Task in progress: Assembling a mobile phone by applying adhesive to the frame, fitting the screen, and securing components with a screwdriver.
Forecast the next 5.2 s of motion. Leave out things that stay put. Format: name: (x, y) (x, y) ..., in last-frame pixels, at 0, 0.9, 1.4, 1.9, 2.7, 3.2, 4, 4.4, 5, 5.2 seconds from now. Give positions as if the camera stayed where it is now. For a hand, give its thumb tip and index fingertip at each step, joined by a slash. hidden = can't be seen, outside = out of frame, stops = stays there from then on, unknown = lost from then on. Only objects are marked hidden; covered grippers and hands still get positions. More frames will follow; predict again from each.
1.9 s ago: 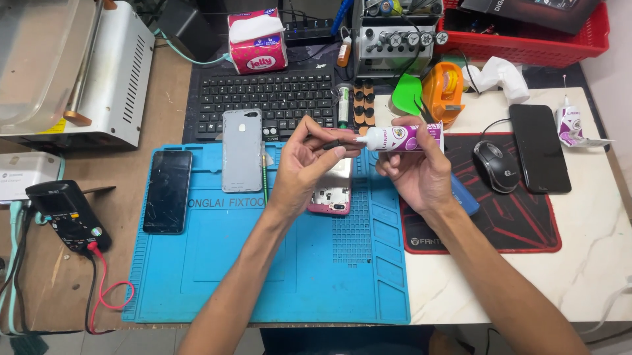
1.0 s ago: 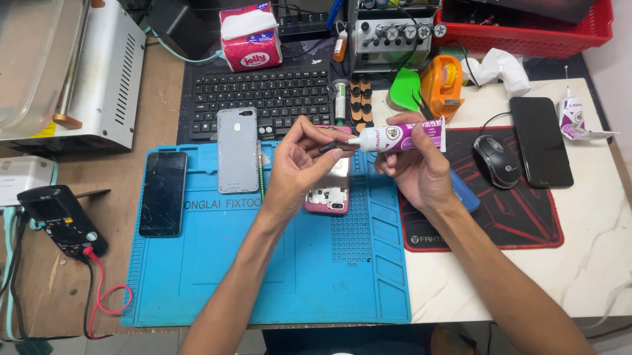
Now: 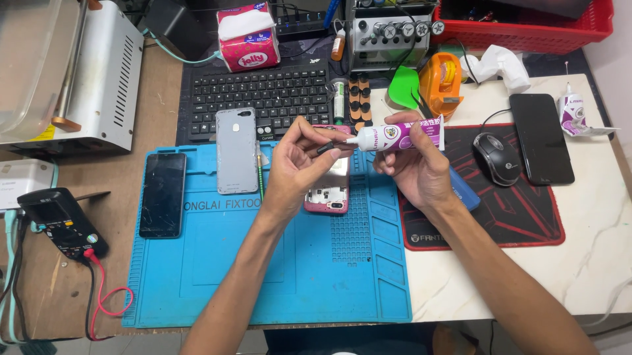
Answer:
full purple and white glue tube: (401, 136) (400, 136) (394, 133) (373, 175) (376, 183) stops
crumpled purple and white glue tube: (574, 115) (574, 115) (574, 115) (574, 115) (574, 114) (479, 150) (372, 137) (374, 160) (344, 161) (333, 158)
blue rotary tool with metal tip: (464, 191) (464, 191) (464, 191) (464, 191) (464, 191) (464, 191) (464, 191) (464, 191) (433, 164) (423, 155)
small black glue cap: (326, 148) (325, 150) (349, 184) (370, 216) stops
left hand: (340, 151)/(326, 143) (340, 156)/(327, 148) (356, 161)/(348, 154) (361, 150)/(357, 150) (542, 149)/(524, 163) (451, 126)/(453, 111) (258, 102)/(267, 105) (307, 156)/(295, 168) (354, 147)/(353, 134) (342, 141)/(342, 127)
right hand: (416, 124)/(387, 120) (410, 125)/(383, 122) (382, 133)/(373, 134) (369, 151)/(386, 129) (563, 113)/(586, 109) (466, 144)/(460, 125) (382, 144)/(377, 129) (376, 152)/(366, 141) (395, 142)/(394, 141) (405, 152)/(423, 129)

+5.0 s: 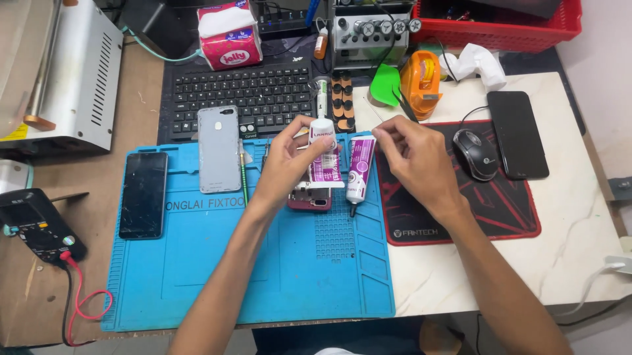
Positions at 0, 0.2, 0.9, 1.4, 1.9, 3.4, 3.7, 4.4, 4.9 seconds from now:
crumpled purple and white glue tube: (323, 154) (312, 152) (271, 128) (278, 131) (275, 126) (276, 156) stops
blue rotary tool with metal tip: (411, 156) (402, 148) (391, 147) (365, 164) (362, 169) (374, 159) stops
left hand: (333, 140)/(333, 128) (322, 134)/(322, 121) (269, 111)/(280, 93) (292, 123)/(291, 101) (298, 124)/(279, 101) (290, 128)/(306, 104) (291, 129)/(309, 107) (284, 125)/(312, 106) (285, 125)/(312, 107)
right hand: (375, 135)/(374, 135) (385, 145)/(402, 123) (371, 141)/(378, 120) (346, 174)/(348, 149) (348, 176)/(348, 155) (354, 170)/(360, 132) stops

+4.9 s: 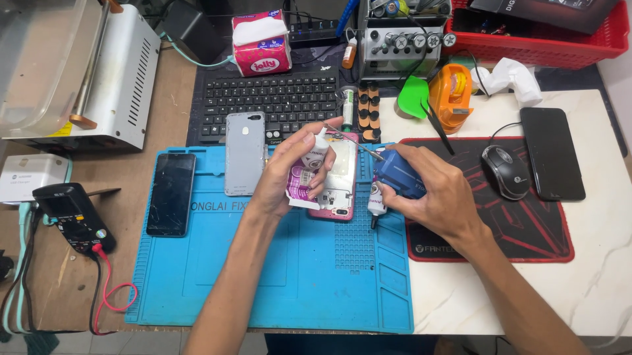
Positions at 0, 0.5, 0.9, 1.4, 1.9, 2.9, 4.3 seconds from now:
crumpled purple and white glue tube: (308, 172) (308, 172) (309, 173) (317, 160) (350, 169) (367, 161) (362, 170)
blue rotary tool with metal tip: (401, 175) (403, 174) (410, 172) (426, 158) (447, 196) stops
left hand: (315, 136)/(342, 119) (314, 137)/(342, 119) (314, 135)/(341, 118) (324, 142)/(332, 119) (348, 157)/(348, 121) (366, 169)/(370, 165) (364, 168)/(373, 171)
right hand: (379, 188)/(389, 149) (379, 186)/(389, 148) (387, 180)/(400, 144) (411, 166)/(435, 142) (366, 196)/(358, 180) (375, 174)/(377, 149) (363, 202)/(367, 158)

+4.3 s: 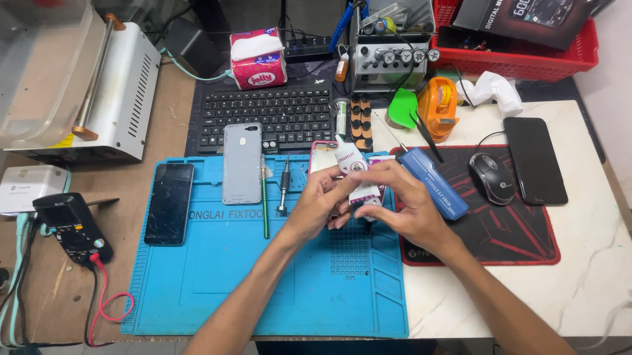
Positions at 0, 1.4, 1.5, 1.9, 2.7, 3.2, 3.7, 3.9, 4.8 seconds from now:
crumpled purple and white glue tube: (357, 177) (382, 147) (374, 132) (378, 77) (380, 77) (368, 94) (368, 105) (364, 118) (345, 145)
pink phone frame: (326, 168) (333, 182) (329, 172) (325, 156) (323, 152) (331, 156) (342, 182) (343, 188) (347, 196)
left hand: (359, 175)/(368, 178) (350, 177)/(328, 155) (346, 166)/(326, 149) (347, 164)/(323, 135) (291, 135)/(332, 129) (329, 169)/(332, 121) (320, 196)/(357, 134) (320, 202)/(348, 154) (328, 201)/(351, 168)
right hand: (359, 208)/(362, 166) (374, 162)/(380, 126) (365, 151)/(372, 111) (368, 106)/(374, 54) (376, 102)/(374, 62) (366, 107)/(361, 71) (361, 113)/(361, 99) (357, 127)/(357, 107) (356, 151)/(338, 130)

